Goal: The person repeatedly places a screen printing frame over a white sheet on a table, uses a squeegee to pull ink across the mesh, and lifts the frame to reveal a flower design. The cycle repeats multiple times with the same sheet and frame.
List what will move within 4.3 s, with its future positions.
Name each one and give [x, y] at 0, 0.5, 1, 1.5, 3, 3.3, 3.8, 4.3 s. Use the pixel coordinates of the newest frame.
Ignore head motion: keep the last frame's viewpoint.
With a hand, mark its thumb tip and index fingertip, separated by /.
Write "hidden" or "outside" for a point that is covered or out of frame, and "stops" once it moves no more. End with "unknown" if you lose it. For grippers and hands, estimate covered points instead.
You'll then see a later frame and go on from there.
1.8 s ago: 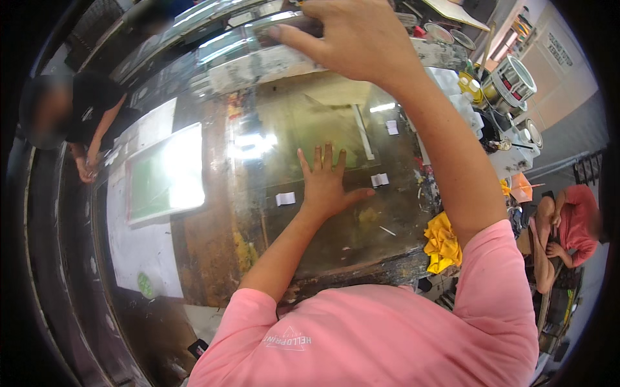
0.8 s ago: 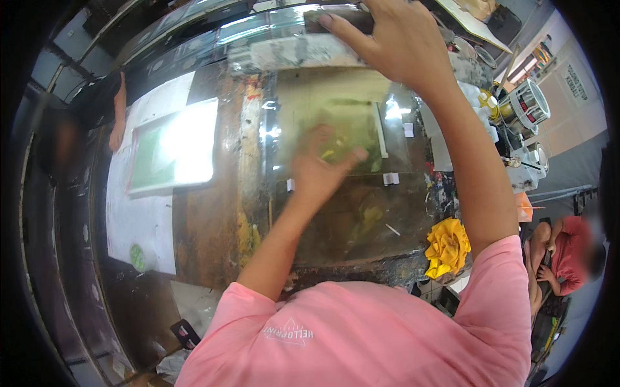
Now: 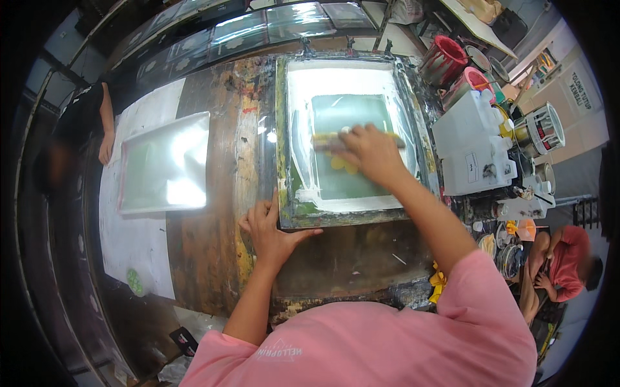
screen printing frame: [351, 140] [351, 138] [353, 129] [358, 80] [351, 48] [338, 49] [366, 46] [366, 46]
wooden squeegee: [358, 142] [354, 98] [370, 182] [385, 66] [395, 23] [388, 31] [379, 16] [384, 11]
clear plastic sheet: hidden hidden hidden [342, 173] [67, 188] [67, 188] [67, 188] hidden
clear plastic sheet: hidden hidden hidden hidden [151, 179] [264, 154] [339, 154] [342, 156]
left hand: [318, 234]/[278, 192] [319, 233]/[272, 189] [319, 208]/[278, 172] [321, 217]/[277, 184] [201, 171]/[202, 172] [340, 206]/[315, 165] [399, 226]/[383, 173] [402, 231]/[392, 173]
right hand: [340, 156]/[345, 139] [334, 106]/[343, 98] [360, 192]/[374, 175] [369, 69]/[397, 65] [367, 30]/[405, 37] [356, 35]/[397, 38] [347, 16]/[391, 22] [346, 2]/[397, 23]

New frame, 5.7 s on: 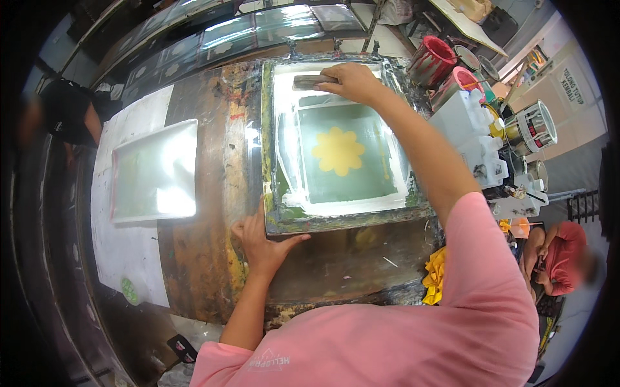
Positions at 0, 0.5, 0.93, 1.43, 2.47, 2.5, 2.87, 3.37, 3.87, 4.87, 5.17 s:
screen printing frame: [341, 145] [345, 144] [356, 121] [336, 42] [311, 88] [309, 90] [312, 75] [359, 75] [347, 69] [339, 150] [339, 145]
wooden squeegee: [331, 82] [353, 199] [379, 105] [364, 4] [376, 60] [374, 59] [372, 43] [369, 32] [370, 30] [343, 127] [336, 88]
clear plastic sheet: hidden hidden [348, 189] [345, 155] [86, 184] [86, 184] [86, 184] [86, 184] hidden hidden hidden
clear plastic sheet: hidden hidden hidden hidden [111, 242] [109, 245] [202, 201] [339, 167] [337, 166] hidden hidden
left hand: [309, 238]/[263, 197] [304, 228]/[259, 194] [299, 195]/[242, 154] [283, 162]/[257, 141] [177, 199]/[173, 196] [174, 195]/[172, 194] [305, 216]/[278, 179] [392, 232]/[373, 182] [393, 232]/[378, 178] [306, 241]/[270, 207] [308, 238]/[263, 197]
right hand: [317, 93]/[328, 86] [336, 203]/[350, 185] [341, 110]/[371, 94] [333, 3]/[391, 25] [347, 53]/[391, 50] [345, 52]/[391, 50] [334, 51]/[378, 38] [330, 33]/[384, 48] [326, 25]/[384, 38] [322, 139]/[327, 125] [314, 93]/[323, 85]

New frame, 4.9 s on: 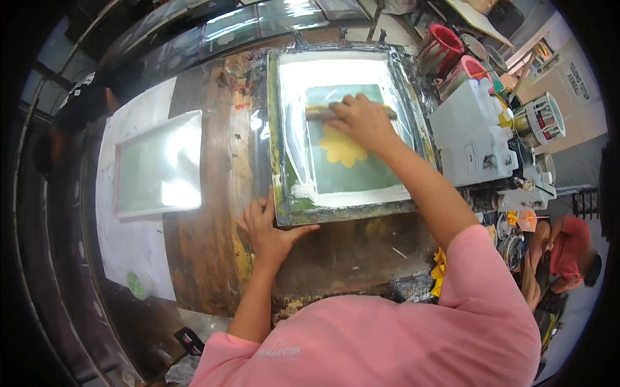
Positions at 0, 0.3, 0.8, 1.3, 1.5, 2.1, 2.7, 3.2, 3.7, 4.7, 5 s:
screen printing frame: [347, 135] [346, 130] [352, 132] [356, 101] [343, 51] [321, 47] [325, 59] [336, 55] [361, 49] [345, 89] [350, 132]
wooden squeegee: [351, 112] [343, 74] [363, 187] [392, 67] [382, 14] [387, 12] [387, 29] [387, 28] [374, 9] [389, 59] [364, 186]
clear plastic sheet: hidden hidden hidden [377, 202] [370, 164] [188, 166] [78, 185] [78, 185] [78, 185] hidden hidden
clear plastic sheet: hidden hidden hidden hidden hidden hidden [158, 169] [255, 145] [337, 146] [334, 158] hidden
left hand: [314, 229]/[277, 194] [316, 225]/[269, 184] [313, 211]/[269, 176] [314, 201]/[267, 168] [321, 200]/[280, 169] [166, 181]/[150, 168] [189, 188]/[183, 182] [342, 210]/[309, 156] [404, 220]/[381, 165] [328, 161]/[296, 136] [319, 212]/[276, 176]
right hand: [329, 125]/[334, 110] [320, 79]/[329, 71] [347, 194]/[361, 176] [349, 70]/[388, 61] [357, 12]/[401, 30] [355, 13]/[399, 16] [359, 24]/[400, 23] [345, 29]/[388, 21] outside/[390, 11] [348, 64]/[383, 22] [354, 196]/[360, 180]

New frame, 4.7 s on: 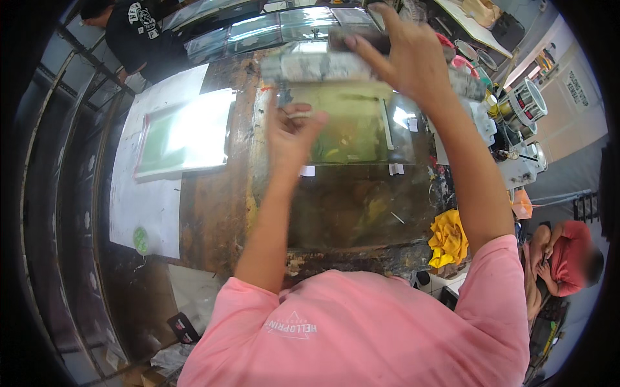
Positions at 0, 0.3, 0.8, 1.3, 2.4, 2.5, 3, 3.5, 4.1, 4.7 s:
screen printing frame: [349, 63] [355, 111] [353, 118] [353, 116] [347, 31] [346, 21] [344, 35] [333, 23] [350, 36] [361, 25]
wooden squeegee: [378, 44] [365, 154] [354, 91] [357, 91] [370, 11] [374, 4] [375, 17] [374, 4] [379, 21] outside
clear plastic sheet: [341, 126] hidden hidden hidden [347, 122] [350, 115] [249, 116] [198, 97] [198, 97] hidden
clear plastic sheet: hidden hidden hidden hidden hidden hidden hidden [185, 140] [274, 118] [347, 128]
left hand: [336, 124]/[311, 109] [326, 178]/[290, 148] [322, 197]/[287, 161] [323, 192]/[281, 154] [318, 155]/[294, 133] [307, 125]/[294, 108] [188, 118]/[182, 110] [209, 164]/[200, 155] [335, 168]/[311, 137] [397, 194]/[377, 147]
right hand: [351, 44]/[375, 21] [356, 161]/[362, 150] [335, 101]/[343, 91] [338, 98]/[346, 90] [343, 8]/[372, 9] [344, 1]/[372, 2] [347, 15]/[376, 10] [351, 7]/[385, 13] [344, 20]/[376, 19] outside/[376, 3]

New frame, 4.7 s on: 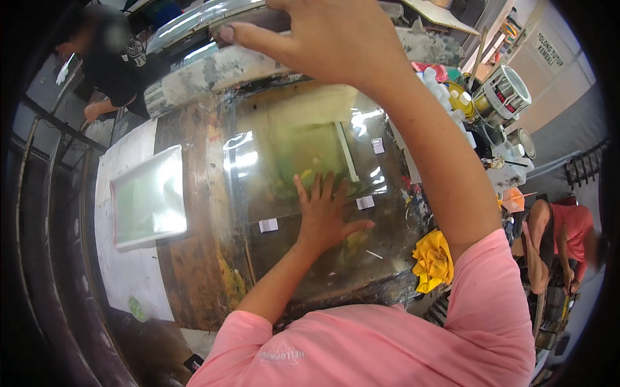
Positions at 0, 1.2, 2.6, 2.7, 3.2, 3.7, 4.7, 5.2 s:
screen printing frame: [276, 63] [310, 148] [316, 142] [320, 132] [328, 91] [323, 84] [308, 88] [278, 67]
wooden squeegee: [276, 21] [328, 200] [319, 191] [319, 178] [299, 56] [287, 50] [280, 63] [273, 33]
clear plastic sheet: [305, 164] hidden hidden hidden [303, 164] [239, 150] hidden hidden
clear plastic sheet: hidden hidden hidden hidden hidden hidden [148, 195] [216, 174]
left hand: [371, 226]/[342, 178] [290, 229]/[250, 204] [279, 220]/[241, 196] [265, 206]/[229, 184] [284, 216]/[247, 194] [184, 181]/[169, 168] [173, 216]/[170, 210] [301, 211]/[272, 180]
right hand: [234, 28]/[294, 22] [319, 214]/[323, 199] [307, 202]/[318, 182] [302, 189]/[315, 169] [245, 75]/[288, 59] [233, 67]/[281, 49] [238, 82]/[286, 63] [232, 46]/[277, 23]

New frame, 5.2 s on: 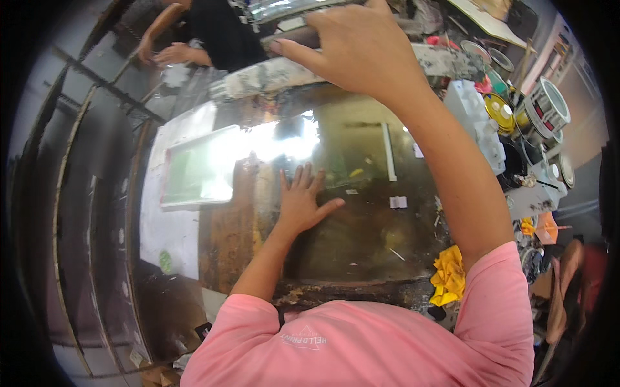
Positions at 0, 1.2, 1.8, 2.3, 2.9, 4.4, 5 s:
screen printing frame: [320, 66] [315, 61] [331, 110] [356, 144] [353, 144] [312, 63] [299, 88]
wooden squeegee: [315, 37] hidden [348, 86] [367, 201] [357, 96] [332, 31] [332, 56]
clear plastic sheet: [266, 155] [343, 161] [337, 164] hidden hidden [332, 145] [258, 135]
left hand: [338, 201]/[317, 169] [412, 224]/[397, 171] [318, 163]/[298, 142] [324, 225]/[294, 197] [325, 227]/[288, 189] [275, 163]/[255, 144] [227, 190]/[216, 177]
right hand: [280, 46]/[320, 29] [283, 30]/[343, 30] [312, 96]/[337, 62] [357, 215]/[359, 196] [338, 102]/[346, 94] [305, 40]/[342, 33] [306, 53]/[351, 47]

